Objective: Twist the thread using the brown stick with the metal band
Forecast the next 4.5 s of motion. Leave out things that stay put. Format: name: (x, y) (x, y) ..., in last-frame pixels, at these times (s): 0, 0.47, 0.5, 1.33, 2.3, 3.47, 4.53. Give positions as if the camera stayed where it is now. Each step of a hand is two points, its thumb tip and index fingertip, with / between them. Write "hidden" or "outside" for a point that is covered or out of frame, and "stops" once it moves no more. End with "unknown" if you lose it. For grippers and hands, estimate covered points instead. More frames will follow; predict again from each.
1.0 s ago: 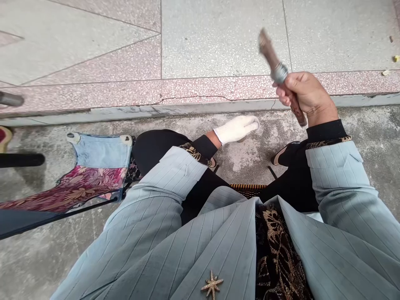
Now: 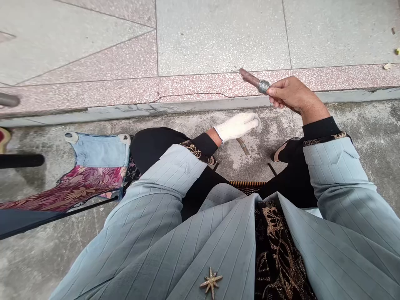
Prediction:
brown stick with metal band: (264, 87) (261, 123) (263, 119) (261, 109) hidden (277, 76) (262, 105)
small curved brown piece: (242, 145) (230, 136) (230, 136) (231, 139) (235, 142) (244, 139) (237, 136)
left hand: (258, 122)/(257, 127) (256, 115)/(255, 119) (256, 114)/(255, 119) (254, 115)/(253, 121) (251, 113)/(251, 116) stops
right hand: (261, 90)/(269, 101) (268, 129)/(271, 126) (268, 125)/(271, 123) (264, 114)/(270, 117) unknown

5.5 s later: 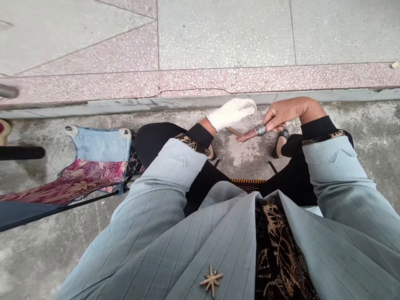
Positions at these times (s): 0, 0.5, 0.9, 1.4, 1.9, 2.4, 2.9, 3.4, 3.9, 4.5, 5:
brown stick with metal band: (261, 130) (273, 87) (263, 130) (278, 74) (266, 127) (272, 83) (264, 127) (269, 78) (268, 126) (266, 90) (266, 127)
small curved brown piece: (235, 132) (243, 135) (236, 133) (242, 136) (235, 136) (244, 140) (240, 143) (241, 142) (244, 141) (242, 146) (240, 137)
left hand: (257, 109)/(254, 113) (261, 119)/(257, 124) (258, 108)/(253, 114) (261, 121)/(258, 127) (259, 109)/(254, 115) (262, 124)/(260, 131) (257, 112)/(254, 118) (260, 117)/(257, 124) (255, 116)/(253, 119) (262, 124)/(259, 129) (256, 112)/(253, 118)
right hand: (266, 132)/(276, 133) (268, 92)/(278, 98) (268, 132)/(276, 130) (275, 78)/(282, 88) (270, 130)/(279, 126) (270, 87)/(278, 95) (267, 132)/(278, 130) (268, 85)/(273, 97) (270, 128)/(280, 126) (265, 93)/(273, 103) (268, 130)/(278, 127)

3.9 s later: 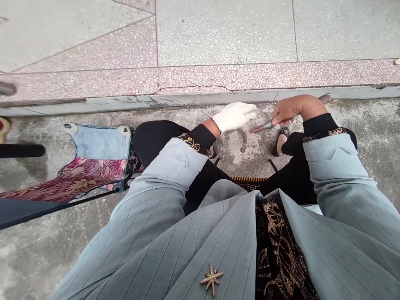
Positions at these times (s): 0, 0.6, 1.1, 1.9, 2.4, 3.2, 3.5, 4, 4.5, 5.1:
brown stick with metal band: (269, 124) (267, 87) (267, 125) (273, 94) (267, 118) (271, 122) (268, 123) (274, 84) (268, 127) (275, 79)
small curved brown piece: (244, 139) (242, 144) (240, 135) (246, 138) (242, 136) (239, 139) (239, 138) (244, 137) (240, 129) (241, 135)
left hand: (255, 113)/(254, 116) (262, 122)/(260, 127) (257, 109)/(253, 115) (261, 120)/(260, 124) (257, 108)/(255, 113) (255, 110)/(255, 113) (255, 109)/(255, 113) (263, 122)/(261, 126) (256, 108)/(255, 112) (263, 123)/(263, 128)
right hand: (270, 125)/(280, 123) (266, 90)/(274, 100) (269, 128)/(279, 124) (271, 99)/(281, 102) (272, 123)/(276, 123) (273, 122)/(281, 118) (273, 126)/(280, 123) (271, 90)/(280, 94) (272, 129)/(279, 126) (273, 81)/(280, 90)

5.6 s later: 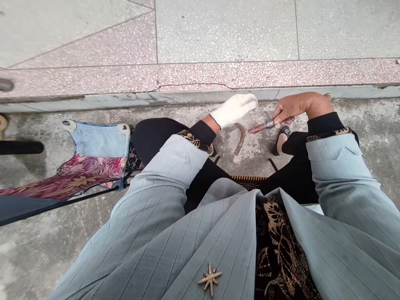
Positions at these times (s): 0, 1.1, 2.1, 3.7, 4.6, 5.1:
brown stick with metal band: (269, 124) hidden (273, 115) (270, 89) (268, 129) (274, 42)
small curved brown piece: (241, 138) (244, 136) (238, 141) (242, 140) (238, 134) (232, 125)
left hand: (256, 104)/(255, 109) (257, 114)/(256, 118) (261, 115)/(259, 120) (261, 116)/(261, 120) (254, 117)/(250, 117) (255, 95)/(254, 107)

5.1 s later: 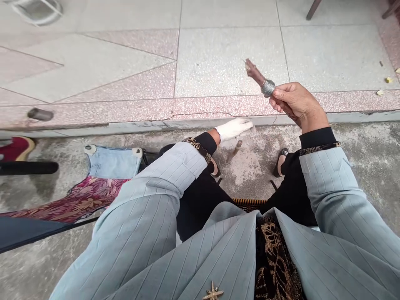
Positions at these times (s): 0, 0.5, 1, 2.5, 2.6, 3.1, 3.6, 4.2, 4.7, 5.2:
brown stick with metal band: (268, 88) (262, 105) (256, 108) (269, 93) (268, 104) (263, 102) (270, 102) (268, 96) (268, 106) (263, 116)
small curved brown piece: (236, 149) (230, 149) (228, 145) (242, 146) (246, 143) (243, 142) (246, 138) (247, 135) hidden hidden
left hand: (255, 123)/(255, 133) (250, 123)/(244, 124) (250, 117)/(249, 118) (252, 128)/(250, 129) (252, 125)/(250, 125) (252, 120)/(250, 122) (256, 126)/(253, 129) (254, 125)/(253, 128) (255, 129)/(253, 129) (254, 125)/(255, 127)
right hand: (267, 92)/(273, 102) (263, 108)/(267, 111) (258, 116)/(259, 121) (270, 100)/(272, 106) (270, 109)/(273, 113) (265, 110)/(267, 116) (271, 108)/(274, 114) (270, 101)/(274, 110) (271, 110)/(274, 115) (266, 121)/(266, 125)

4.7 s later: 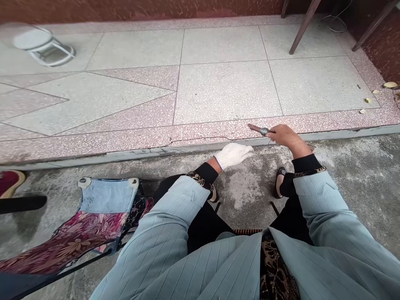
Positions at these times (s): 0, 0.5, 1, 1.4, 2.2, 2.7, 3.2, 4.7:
brown stick with metal band: (264, 132) (259, 145) (263, 128) (263, 146) (259, 130) (256, 165) (262, 123) (261, 141)
right hand: (266, 135)/(270, 140) (262, 151)/(262, 153) (265, 132)/(268, 137) (267, 150)/(273, 152) (263, 135)/(267, 140) (261, 166)/(266, 167) (263, 128)/(268, 133) (262, 145)/(268, 147)

